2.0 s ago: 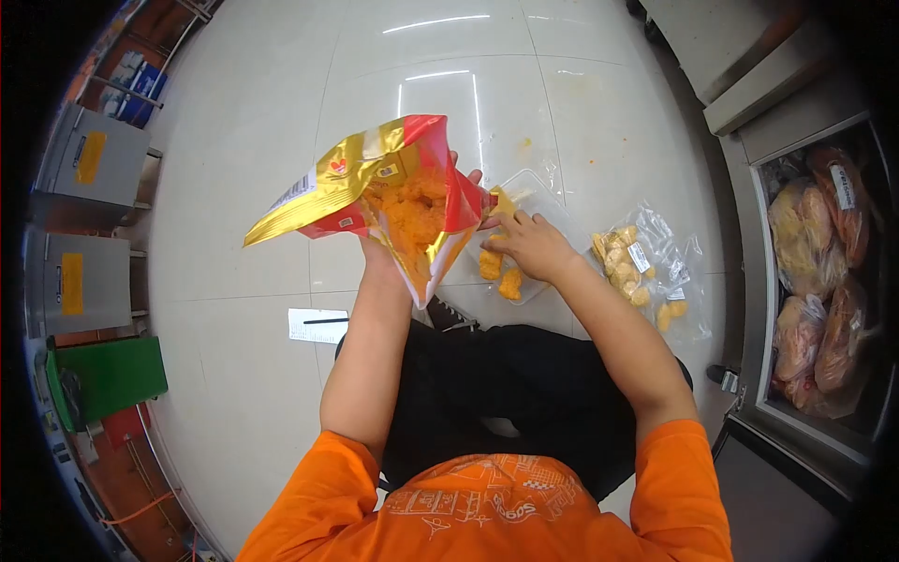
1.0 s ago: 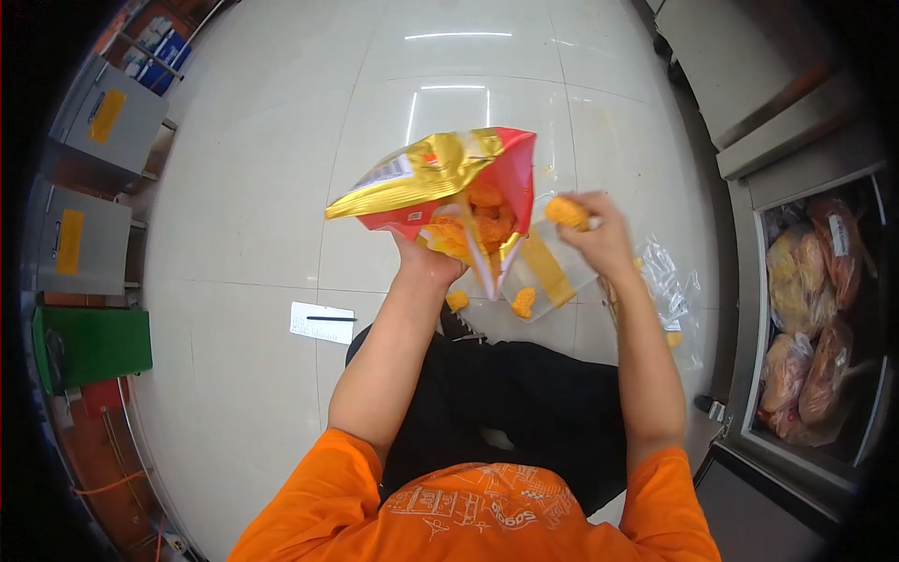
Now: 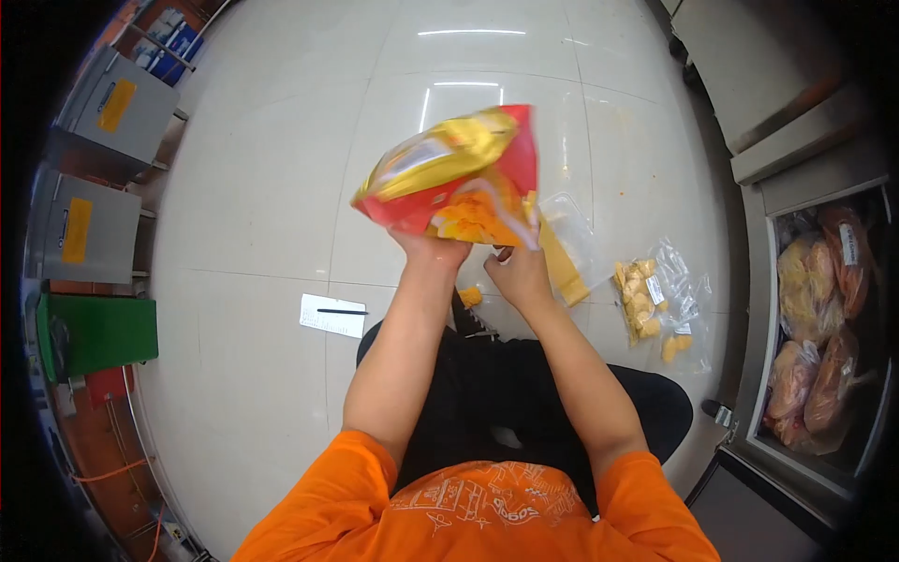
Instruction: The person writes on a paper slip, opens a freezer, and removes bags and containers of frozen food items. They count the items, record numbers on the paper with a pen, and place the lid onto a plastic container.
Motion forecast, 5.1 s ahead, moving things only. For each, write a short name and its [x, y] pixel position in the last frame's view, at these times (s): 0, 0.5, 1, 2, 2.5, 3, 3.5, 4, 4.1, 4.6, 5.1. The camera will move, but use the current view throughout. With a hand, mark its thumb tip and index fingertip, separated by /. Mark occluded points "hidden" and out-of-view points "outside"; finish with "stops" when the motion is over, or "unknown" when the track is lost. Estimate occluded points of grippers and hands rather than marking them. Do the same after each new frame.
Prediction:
red and gold nugget bag: [457, 180] [451, 182] [478, 190] [479, 191] [478, 191] [480, 194] [492, 207] [667, 290] [686, 300] [684, 327] [684, 327]
breaded nugget: [471, 296] [500, 279] [623, 203] [586, 219] hidden hidden hidden hidden hidden hidden hidden
breaded nugget: [538, 301] [538, 301] [538, 301] [538, 301] [538, 301] [563, 273] hidden hidden hidden hidden hidden
left hand: [386, 179]/[439, 148] [402, 170]/[476, 147] [419, 176]/[479, 152] [423, 180]/[486, 157] [424, 180]/[491, 156] [439, 177]/[507, 170] [466, 191]/[531, 183] [578, 260]/[608, 292] [567, 256]/[590, 285] [365, 278]/[405, 254] [298, 353]/[296, 351]
right hand: [495, 261]/[501, 229] [465, 285]/[466, 282] [578, 231]/[641, 174] [548, 242]/[617, 189] [576, 250]/[591, 223] [546, 283]/[565, 255] [562, 322]/[617, 239] [710, 334]/[711, 341] [715, 333]/[717, 340] [699, 398]/[693, 392] [600, 314]/[602, 289]

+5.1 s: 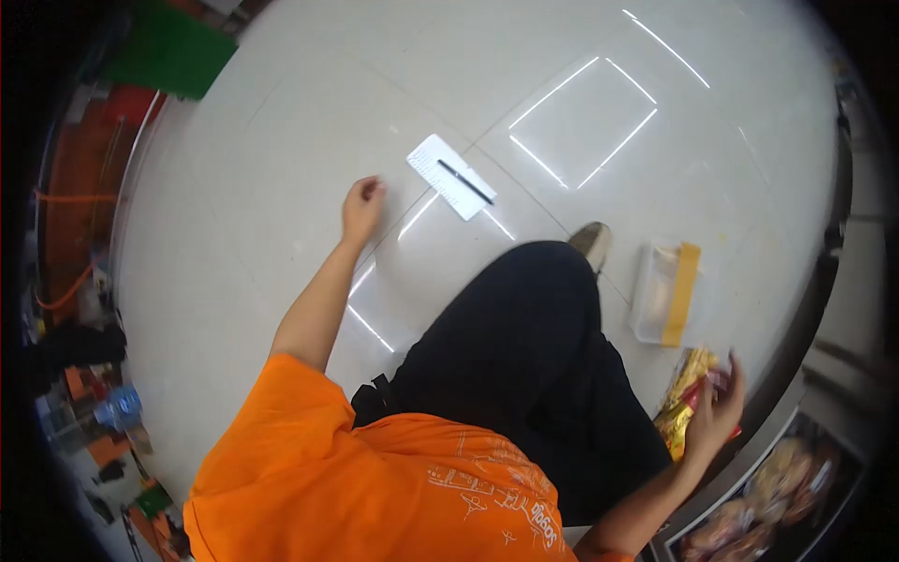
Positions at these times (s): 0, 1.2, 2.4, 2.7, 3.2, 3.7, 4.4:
black pen: [465, 183] [462, 158] [473, 169] [486, 159] [467, 165] stops
left hand: [379, 183]/[374, 179] [423, 210]/[426, 180] [423, 210]/[427, 180] [421, 208]/[426, 179] [417, 205]/[418, 172] [533, 133]/[520, 113] [651, 264]/[649, 244]
right hand: [706, 379]/[720, 362] [449, 171]/[450, 160] [453, 177]/[460, 167] [472, 160]/[485, 156] [644, 257]/[648, 237] [723, 390]/[729, 385] [689, 342]/[703, 341]

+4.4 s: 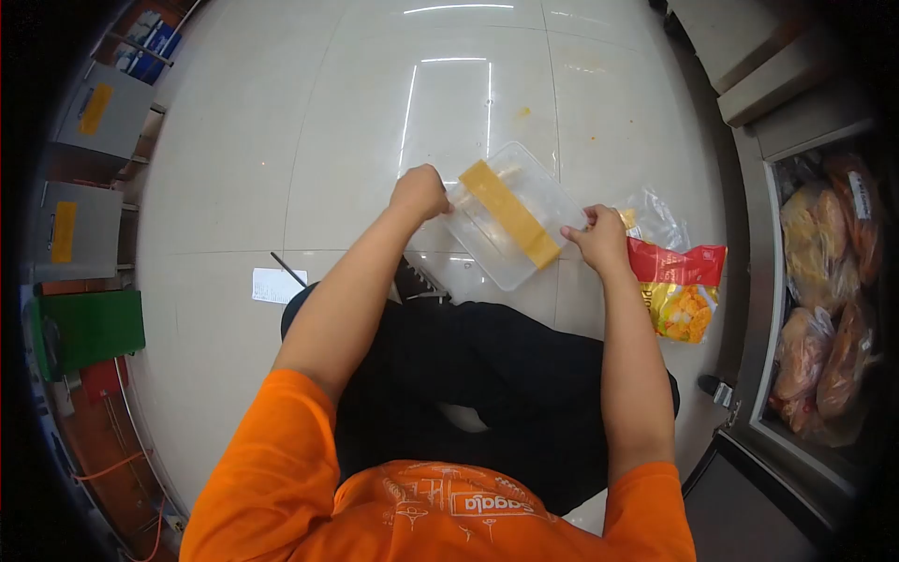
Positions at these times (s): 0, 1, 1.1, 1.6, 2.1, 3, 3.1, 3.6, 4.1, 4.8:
clear plastic container: [507, 219] [500, 258] [499, 259] [499, 258] [501, 255] [498, 256] [500, 260] [514, 256] [509, 263] [536, 224]
clear lid with yellow tape: [510, 215] [499, 257] [499, 257] [499, 256] [499, 256] [499, 262] [500, 264] [510, 261] [507, 272] [495, 215]
left hand: [449, 209]/[436, 196] [476, 213]/[485, 175] [471, 214]/[480, 178] [467, 217]/[476, 180] [470, 216]/[476, 181] [466, 221]/[466, 186] [471, 218]/[468, 185] [479, 206]/[472, 189] [464, 210]/[464, 198] [476, 128]/[474, 159]
right hand: [566, 229]/[586, 213] [558, 245]/[570, 220] [558, 245]/[570, 220] [557, 245]/[571, 217] [558, 245]/[571, 216] [558, 241]/[571, 220] [555, 242]/[566, 222] [559, 222]/[560, 227] [553, 272]/[559, 286] [534, 229]/[527, 208]

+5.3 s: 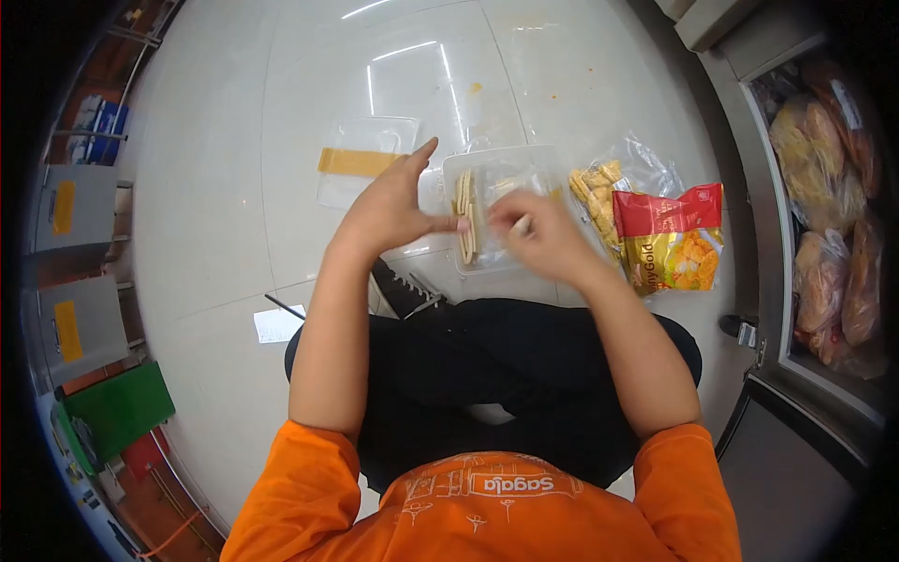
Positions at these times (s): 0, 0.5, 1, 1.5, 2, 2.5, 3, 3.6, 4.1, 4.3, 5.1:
clear plastic bag of square pastries: [511, 197] [521, 211] [516, 206] [511, 216] [499, 221] [501, 223] [504, 226] stops
left hand: [464, 224]/[429, 145] [464, 225]/[468, 189] [538, 307]/[554, 256] [537, 350]/[567, 300] [538, 354]/[563, 316] [539, 352]/[565, 315] [537, 353]/[564, 317] [531, 355]/[562, 321] [525, 361]/[562, 323] [524, 361]/[561, 324] [527, 363]/[564, 317]
right hand: [499, 247]/[479, 206] [575, 165]/[577, 159] [587, 146]/[605, 137] [555, 204]/[557, 178] [522, 249]/[503, 206] [517, 250]/[505, 212] [533, 247]/[520, 218] [553, 252]/[548, 230] [568, 265]/[561, 246] [565, 258]/[552, 235] [553, 237]/[544, 214]

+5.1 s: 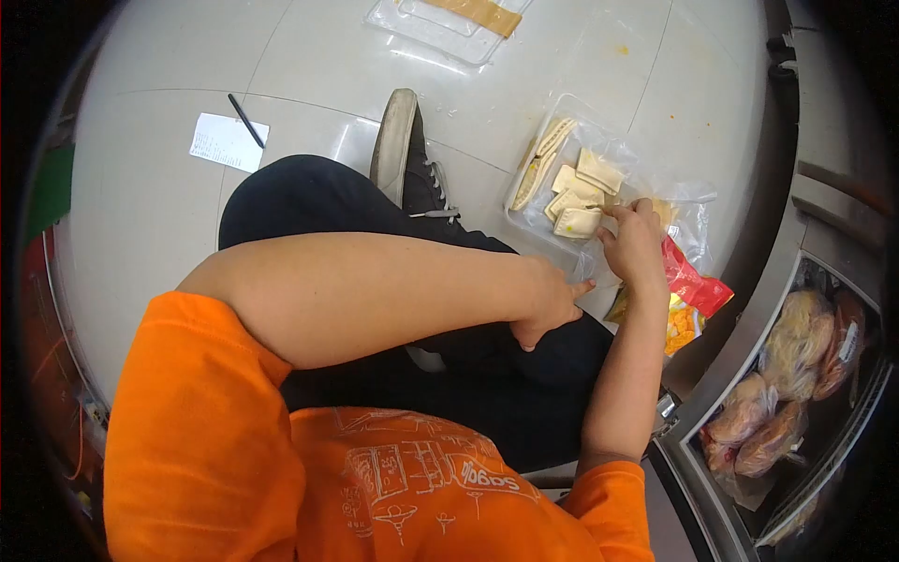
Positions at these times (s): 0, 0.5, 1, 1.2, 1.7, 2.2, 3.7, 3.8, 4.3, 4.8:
left hand: [522, 343]/[574, 315] [521, 342]/[572, 314] [521, 341]/[569, 315] [521, 341]/[569, 314] [521, 340]/[566, 313] [532, 333]/[557, 308] [600, 142]/[592, 130] [577, 84]/[563, 72] [556, 123]/[558, 121] [547, 129]/[559, 124]
right hand: [604, 234]/[609, 207] [601, 223]/[582, 185] [620, 207]/[609, 181] [622, 225]/[612, 206] [612, 206]/[608, 197] [625, 206]/[626, 195] [632, 198]/[649, 176] [642, 196]/[666, 173] [652, 195]/[704, 162] [645, 191]/[670, 162]

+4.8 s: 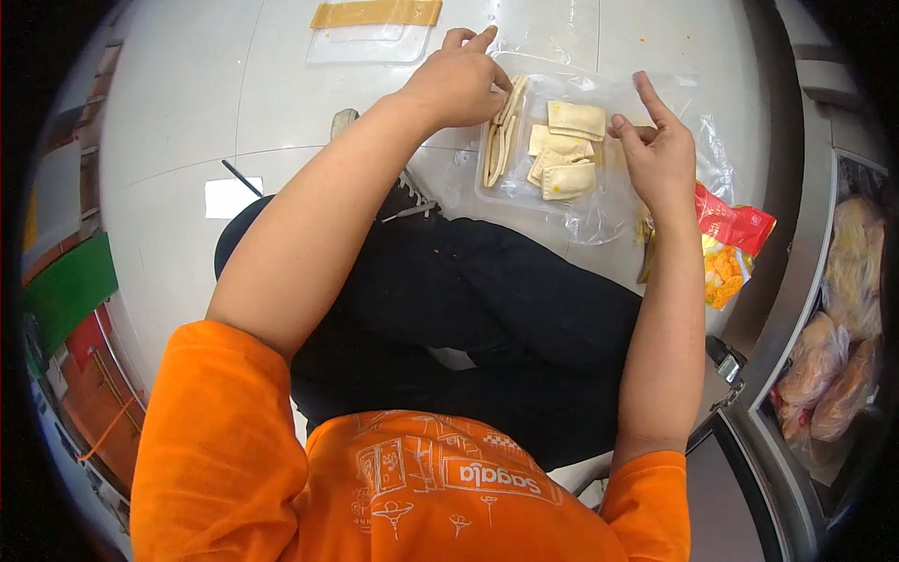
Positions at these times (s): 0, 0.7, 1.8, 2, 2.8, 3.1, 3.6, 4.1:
left hand: [488, 94]/[504, 85] [504, 110]/[507, 70] [492, 100]/[506, 71] [500, 88]/[507, 65] [504, 98]/[506, 65] [499, 107]/[507, 67] [496, 105]/[507, 66] [505, 107]/[506, 67]
right hand: [617, 121]/[636, 80] [634, 119]/[661, 89] stops

